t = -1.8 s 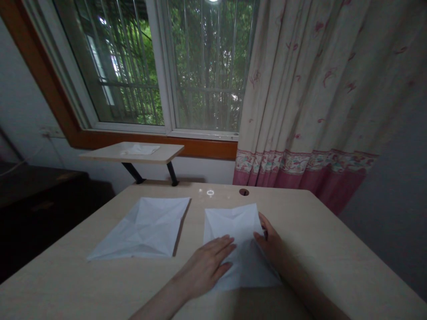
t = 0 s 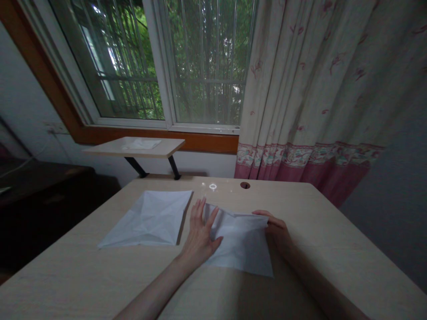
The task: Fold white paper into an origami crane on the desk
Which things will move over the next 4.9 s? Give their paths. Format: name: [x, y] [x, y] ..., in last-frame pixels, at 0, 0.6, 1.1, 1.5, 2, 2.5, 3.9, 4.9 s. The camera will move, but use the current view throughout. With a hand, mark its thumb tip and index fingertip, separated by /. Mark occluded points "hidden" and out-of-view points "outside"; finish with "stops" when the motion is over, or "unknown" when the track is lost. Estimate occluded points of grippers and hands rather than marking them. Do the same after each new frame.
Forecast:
white square paper sheet: [234, 237] [234, 240] [235, 249] [235, 250] [235, 250] [233, 245] [234, 241] [231, 238]
left hand: [220, 231]/[217, 208] [193, 212]/[203, 202] [204, 212]/[219, 225] [222, 226]/[225, 236] [232, 253]/[238, 235] [228, 243]/[233, 233] [232, 246]/[229, 225] [224, 241]/[232, 230]
right hand: [264, 224]/[254, 220] [266, 214]/[252, 225] [260, 219]/[251, 233] [249, 234]/[246, 237] [250, 245]/[236, 241] [250, 249]/[234, 234] [245, 240]/[240, 225] [259, 226]/[253, 224]

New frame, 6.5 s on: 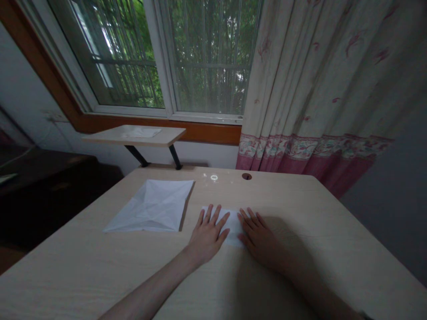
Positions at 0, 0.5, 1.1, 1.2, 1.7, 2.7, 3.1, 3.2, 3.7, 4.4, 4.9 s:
white square paper sheet: [233, 228] [231, 224] [232, 225] [232, 225] [233, 225] [234, 239] [234, 235] [234, 233] [233, 225] stops
left hand: [227, 230]/[230, 214] [224, 224]/[226, 214] [226, 222]/[227, 214] [227, 224]/[228, 214] [223, 233]/[233, 215] [214, 219]/[221, 212] [212, 216]/[219, 211] [214, 216]/[220, 208] [217, 221]/[226, 214] [230, 235]/[236, 219] [231, 239]/[235, 219]
right hand: [240, 235]/[237, 217] [238, 243]/[237, 221] [243, 234]/[237, 219] [243, 232]/[238, 218] [250, 224]/[244, 217] [258, 224]/[251, 218] [255, 220]/[249, 214] [254, 219]/[247, 210] [251, 220]/[245, 207] [247, 222]/[258, 207] [250, 218]/[255, 205]

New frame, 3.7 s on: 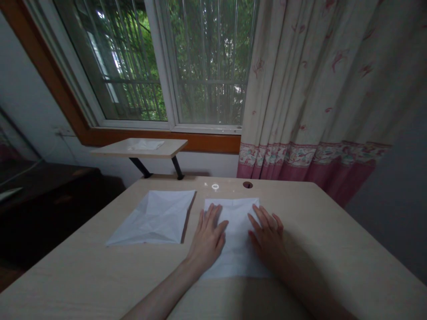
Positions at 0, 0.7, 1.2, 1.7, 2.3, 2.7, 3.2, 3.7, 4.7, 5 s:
white square paper sheet: [236, 236] [237, 238] [237, 237] [238, 236] [237, 243] [230, 246] [228, 249] [222, 247] [223, 250] [224, 250]
left hand: [219, 232]/[228, 224] [233, 247]/[238, 229] [234, 251]/[238, 230] [237, 265]/[236, 229] [237, 250]/[233, 223] [231, 244]/[234, 222] [223, 221]/[225, 209] [205, 216]/[209, 204] [221, 232]/[227, 221] [224, 235]/[230, 223]
right hand: [254, 230]/[247, 216] [250, 232]/[260, 216] [253, 228]/[257, 214] [260, 226]/[256, 209] [258, 224]/[250, 214] [257, 231]/[245, 219] [251, 240]/[241, 222] [242, 256]/[234, 228] [237, 265]/[229, 241] [239, 259]/[230, 244]

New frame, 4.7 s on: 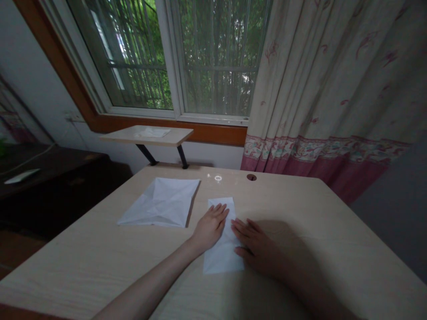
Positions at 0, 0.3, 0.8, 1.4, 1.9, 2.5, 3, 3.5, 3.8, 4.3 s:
white square paper sheet: [224, 236] [226, 237] [227, 240] [227, 240] [226, 241] [227, 247] [227, 250] [228, 249] [229, 242] [231, 233]
left hand: [223, 220]/[229, 210] [226, 223]/[233, 212] [231, 226]/[237, 216] [231, 228]/[235, 214] [233, 229]/[233, 212] [235, 238]/[237, 217] [236, 240]/[238, 218] [235, 236]/[237, 217] [229, 222]/[232, 213] [221, 212]/[223, 207]
right hand: [237, 251]/[230, 228] [240, 246]/[232, 231] [248, 233]/[246, 237] [240, 260]/[247, 260] [247, 234]/[244, 240] [251, 228]/[242, 223] [253, 225]/[245, 218] [250, 228]/[245, 216] [250, 230]/[240, 222] [238, 277]/[229, 236]

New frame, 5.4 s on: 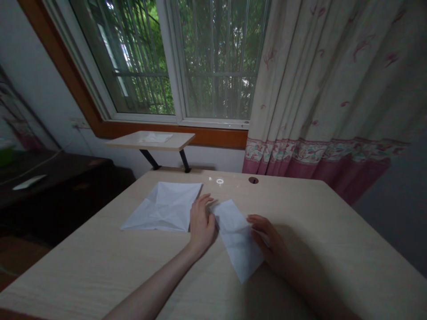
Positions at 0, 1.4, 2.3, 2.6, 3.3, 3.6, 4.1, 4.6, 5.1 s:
white square paper sheet: [236, 236] [242, 231] [242, 230] [244, 234] [244, 233] [243, 233] [245, 231] [246, 235] [246, 247]
left hand: [208, 215]/[213, 201] [223, 219]/[228, 213] [226, 223]/[233, 217] [228, 223]/[233, 221] [223, 218]/[224, 205] [223, 217]/[226, 204] [221, 220]/[224, 199] [221, 221]/[223, 197] [222, 216]/[227, 202]
right hand: [255, 233]/[249, 226] [266, 224]/[255, 213] [257, 226]/[250, 221] [259, 224]/[255, 217] [260, 221]/[258, 208] [259, 221]/[258, 207] [262, 218]/[263, 202] [273, 212]/[272, 200] [282, 213]/[270, 208]

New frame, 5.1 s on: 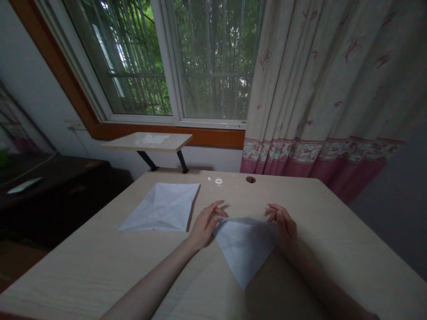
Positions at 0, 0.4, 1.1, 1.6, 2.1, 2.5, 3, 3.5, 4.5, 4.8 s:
white square paper sheet: [244, 245] [243, 247] [243, 247] [241, 244] [242, 240] [236, 233] [233, 229] [233, 229] [240, 234] [240, 234]
left hand: [219, 216]/[224, 202] [227, 220]/[233, 217] [235, 239]/[239, 230] [238, 242]/[240, 226] [237, 238]/[240, 222] [222, 232]/[238, 220] [221, 231]/[236, 219] [226, 230]/[235, 220] [238, 240]/[241, 221] [238, 240]/[240, 220]
right hand: [278, 212]/[267, 207] [260, 226]/[254, 228] [254, 230]/[248, 230] [254, 231]/[248, 231] [257, 229]/[246, 225] [262, 216]/[255, 214] [263, 216]/[262, 206] [270, 217]/[264, 204] [247, 237]/[241, 219] [245, 239]/[241, 218]

